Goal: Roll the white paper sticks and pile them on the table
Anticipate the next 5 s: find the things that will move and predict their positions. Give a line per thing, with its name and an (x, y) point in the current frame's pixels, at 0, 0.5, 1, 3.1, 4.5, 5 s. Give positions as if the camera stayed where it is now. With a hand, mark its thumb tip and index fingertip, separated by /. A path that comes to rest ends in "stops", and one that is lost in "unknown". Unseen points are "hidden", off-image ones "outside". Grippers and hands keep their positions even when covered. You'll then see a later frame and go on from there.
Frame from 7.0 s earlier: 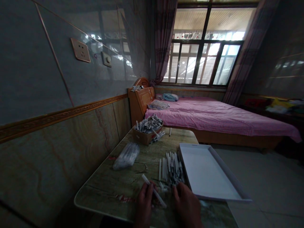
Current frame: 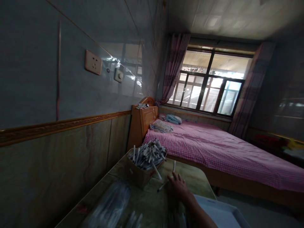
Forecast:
white paper stick: (174, 167) (167, 169) (151, 188) hidden hidden hidden
white paper stick: (163, 186) (157, 187) (132, 220) hidden hidden hidden
right hand: (170, 193)/(167, 177) (163, 184)/(163, 187) (150, 205)/(146, 204) outside unknown

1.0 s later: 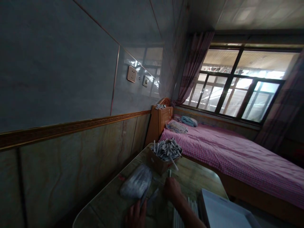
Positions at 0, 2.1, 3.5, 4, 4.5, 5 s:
white paper stick: hidden (160, 223) hidden outside outside outside
left hand: (136, 217)/(145, 200) (167, 227)/outside outside unknown
right hand: (168, 187)/(165, 186) outside unknown

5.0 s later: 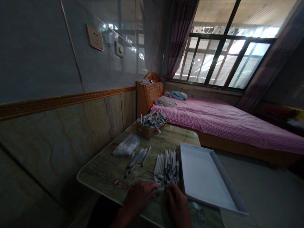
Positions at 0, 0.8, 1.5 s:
left hand: (154, 190)/(157, 191) (154, 188)/(157, 185) (141, 184)/(143, 186)
right hand: (167, 190)/(166, 195) (169, 190)/(167, 191) (180, 187)/(180, 194)

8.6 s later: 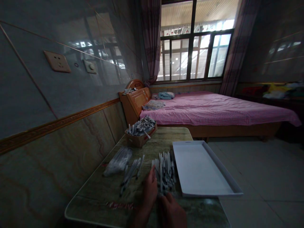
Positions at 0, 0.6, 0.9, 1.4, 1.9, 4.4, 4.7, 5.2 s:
left hand: (158, 176)/(156, 166) (152, 181)/(154, 173) (149, 183)/(156, 174) (150, 194)/(156, 188) (159, 198)/(161, 201) (143, 194)/(145, 192) stops
right hand: (164, 205)/(159, 203) (166, 205)/(160, 203) (166, 205)/(160, 204) (174, 198)/(170, 196) (169, 200)/(166, 199) (154, 198)/(154, 205) (154, 196)/(152, 199) (155, 193)/(154, 202)

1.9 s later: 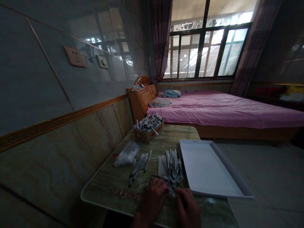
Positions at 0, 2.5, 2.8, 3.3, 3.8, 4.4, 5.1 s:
left hand: (166, 192)/(168, 195) (152, 186)/(153, 185) (152, 186)/(152, 184) (152, 186)/(152, 185) (151, 186)/(152, 185) (151, 185)/(151, 185) (148, 184)/(148, 183)
right hand: (177, 195)/(173, 193) (161, 192)/(161, 198) (162, 189)/(160, 192) (163, 187)/(161, 195) (162, 187)/(161, 196) (161, 187)/(161, 196) (171, 180)/(168, 182)

